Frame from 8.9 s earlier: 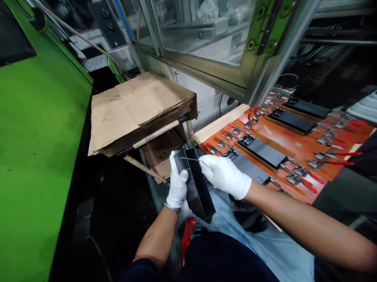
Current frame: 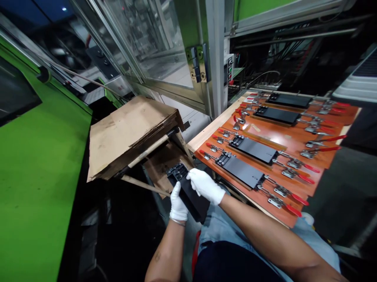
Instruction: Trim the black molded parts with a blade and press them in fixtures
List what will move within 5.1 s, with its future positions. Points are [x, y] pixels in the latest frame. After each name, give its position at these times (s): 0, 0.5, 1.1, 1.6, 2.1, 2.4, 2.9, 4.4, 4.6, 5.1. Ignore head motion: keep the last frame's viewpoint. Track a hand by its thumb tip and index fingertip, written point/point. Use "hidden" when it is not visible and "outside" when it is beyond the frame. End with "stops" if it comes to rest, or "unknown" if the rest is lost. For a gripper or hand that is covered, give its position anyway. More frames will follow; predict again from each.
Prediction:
black molded plastic housing: [190, 193] [183, 188] [165, 171] [165, 171] [163, 171] [165, 170] [157, 176] [161, 179] [159, 180] [157, 186]
thin metal trimming blade: [187, 170] [183, 172] [184, 178] [188, 180] [190, 181] [186, 186] [197, 176] [196, 195] [197, 180] [200, 145]
left hand: [180, 179]/[187, 182] [178, 178]/[183, 180] [174, 174]/[152, 163] [177, 178]/[149, 164] [175, 180]/[149, 164] [178, 179]/[149, 163] [146, 176]/[154, 162] [134, 176]/[158, 157] [133, 175]/[154, 157] [129, 182]/[147, 164]
right hand: [186, 178]/[185, 183] [184, 182]/[182, 189] [192, 187]/[195, 199] [196, 186]/[197, 191] [195, 186]/[195, 193] [193, 194]/[193, 202] [206, 182]/[202, 188] [202, 199]/[198, 205] [204, 193]/[199, 195] [204, 152]/[203, 156]

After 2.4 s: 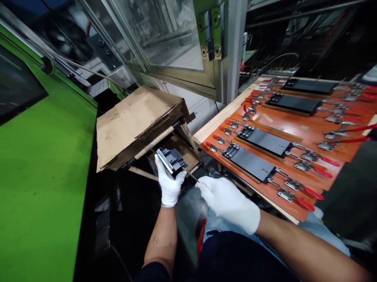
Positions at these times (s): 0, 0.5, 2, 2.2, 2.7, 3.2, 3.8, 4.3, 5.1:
black molded plastic housing: [172, 161] [164, 167] [169, 170] [167, 171] [164, 177] [164, 184] [165, 164] [164, 166] [164, 168]
thin metal trimming blade: [193, 177] [205, 168] [203, 186] [205, 172] [208, 136] [190, 138] [192, 188] [191, 196] [191, 192]
left hand: [185, 170]/[156, 154] [153, 167]/[161, 153] [141, 167]/[165, 147] [141, 166]/[161, 148] [137, 172]/[154, 155] [140, 176]/[160, 161] [137, 164]/[161, 143] [137, 167]/[157, 146] [136, 168]/[160, 146]
right hand: [201, 186]/[201, 193] [214, 174]/[210, 180] [210, 191]/[205, 196] [212, 185]/[206, 187] [212, 144]/[211, 147] [187, 134]/[188, 136] [202, 197]/[197, 206] [204, 204]/[204, 218] [203, 199]/[194, 201]

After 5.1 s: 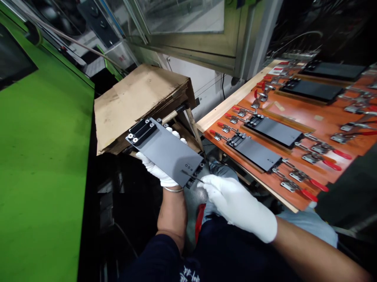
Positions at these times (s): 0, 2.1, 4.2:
black molded plastic housing: [167, 153] [189, 157] [197, 156]
thin metal trimming blade: [194, 178] [203, 180] [200, 173]
left hand: [137, 151]/[162, 129] [174, 145]/[195, 141] [183, 145]/[201, 147]
right hand: [208, 186]/[197, 188] [225, 177]/[213, 178] [218, 176]/[204, 174]

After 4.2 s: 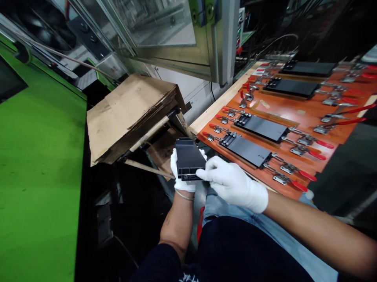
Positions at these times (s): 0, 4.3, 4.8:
black molded plastic housing: [189, 159] [149, 162] [147, 163]
thin metal trimming blade: [193, 175] [187, 187] [186, 184]
left hand: [175, 149]/[192, 149] [131, 161]/[157, 135] [123, 167]/[142, 145]
right hand: [210, 176]/[197, 176] [207, 194]/[194, 194] [200, 190]/[194, 197]

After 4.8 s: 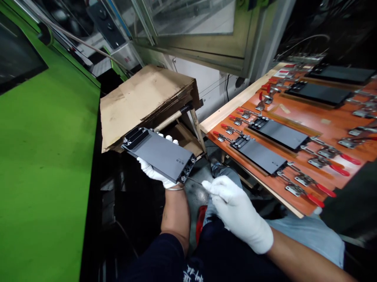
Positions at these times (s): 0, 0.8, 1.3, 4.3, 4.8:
black molded plastic housing: [159, 155] [151, 159] [155, 166] hidden [191, 150]
thin metal trimming blade: [197, 182] [198, 147] hidden [230, 176] [240, 175]
left hand: [137, 157]/[156, 137] [137, 163]/[147, 149] [140, 167]/[150, 154] unknown
right hand: [211, 190]/[204, 195] [200, 155]/[199, 152] unknown

